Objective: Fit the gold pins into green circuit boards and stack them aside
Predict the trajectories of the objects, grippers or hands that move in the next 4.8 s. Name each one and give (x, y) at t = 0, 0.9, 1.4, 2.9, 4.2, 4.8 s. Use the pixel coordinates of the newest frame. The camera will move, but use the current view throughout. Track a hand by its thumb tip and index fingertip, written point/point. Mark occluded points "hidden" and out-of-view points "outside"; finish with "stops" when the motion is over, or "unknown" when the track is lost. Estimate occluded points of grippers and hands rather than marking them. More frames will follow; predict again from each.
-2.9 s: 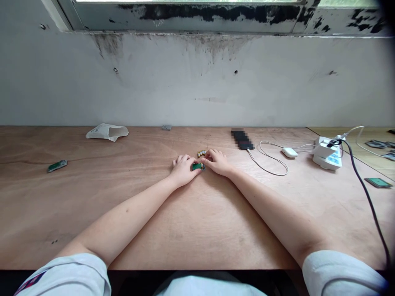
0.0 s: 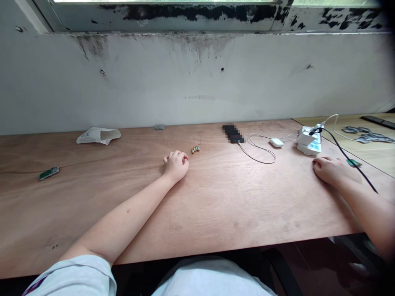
green circuit board: (49, 173) (49, 173) (49, 173) hidden (199, 161) (193, 157)
left hand: (185, 160)/(188, 161) (185, 161)/(187, 162) (185, 161)/(188, 162) (74, 172)/(65, 170) (201, 164)/(198, 160) (197, 160)/(195, 156)

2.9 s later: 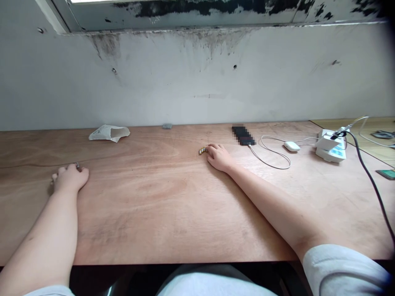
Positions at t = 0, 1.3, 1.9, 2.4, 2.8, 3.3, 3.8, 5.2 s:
green circuit board: hidden (208, 163) (202, 158) stops
left hand: (86, 167)/(78, 165) (209, 166)/(206, 161) (205, 161)/(202, 156) stops
right hand: (211, 155)/(205, 150) (211, 152)/(208, 151) (210, 157)/(204, 150) (208, 156)/(205, 156) (214, 151)/(215, 152) (213, 156)/(214, 158) (212, 153)/(210, 154) (208, 158)/(204, 155)

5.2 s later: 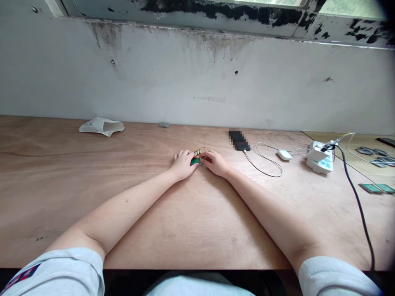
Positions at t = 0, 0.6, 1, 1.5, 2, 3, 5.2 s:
green circuit board: (196, 161) (196, 162) (197, 162) (196, 163) (197, 162) (231, 177) hidden
left hand: (199, 164)/(196, 159) (198, 163)/(199, 160) (199, 163)/(199, 159) (199, 163)/(199, 159) (198, 162)/(199, 160) (190, 158)/(191, 159) (192, 160)/(193, 161)
right hand: (202, 161)/(198, 158) (203, 160)/(199, 158) (203, 161)/(198, 159) (206, 163)/(196, 161) (201, 163)/(197, 161) (236, 179)/(225, 173) (337, 163)/(335, 173)

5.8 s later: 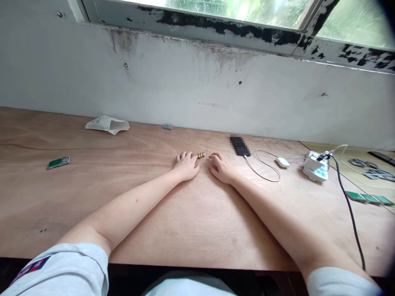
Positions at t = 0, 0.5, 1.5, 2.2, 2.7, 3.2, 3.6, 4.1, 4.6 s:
green circuit board: (59, 163) (59, 163) (62, 160) (143, 160) (195, 160) (200, 164) (197, 161) stops
left hand: (200, 164)/(199, 158) (194, 157)/(193, 158) (98, 147)/(84, 144) (184, 160)/(187, 146) (195, 163)/(194, 158) (196, 170)/(199, 165) (193, 164)/(194, 161) stops
right hand: (211, 167)/(208, 159) (202, 156)/(197, 155) (203, 156)/(198, 155) (203, 155)/(199, 155) (204, 156)/(200, 154) (210, 157)/(203, 153) (207, 156)/(207, 148) (211, 148)/(209, 146) (211, 152)/(209, 148)

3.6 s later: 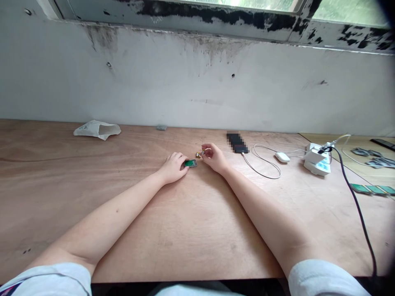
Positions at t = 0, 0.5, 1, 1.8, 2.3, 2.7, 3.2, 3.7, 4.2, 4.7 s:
gold pin: (203, 150) (201, 149) (200, 150) (200, 151) (196, 156) (196, 161) hidden hidden hidden hidden
right hand: (202, 157)/(202, 148) (205, 148)/(203, 147) (205, 153)/(204, 148) (203, 153)/(203, 151) (199, 158)/(195, 156) (196, 160)/(195, 160) (196, 159)/(194, 159) (195, 157)/(196, 149) (195, 156)/(198, 151) (194, 157)/(198, 152)

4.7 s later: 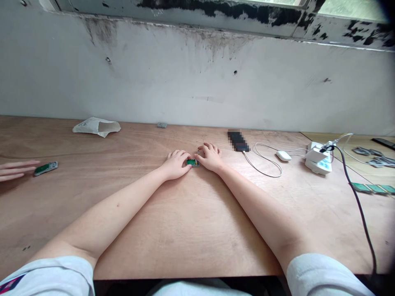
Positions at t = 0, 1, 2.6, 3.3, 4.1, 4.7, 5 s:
green circuit board: (192, 163) (191, 163) (234, 180) hidden hidden (355, 184) (355, 184)
left hand: (192, 166)/(192, 161) (191, 165)/(191, 161) (182, 157)/(184, 158) stops
right hand: (195, 155)/(198, 149) (193, 159)/(196, 148) (240, 182)/(230, 175) (321, 180)/(316, 177) unknown

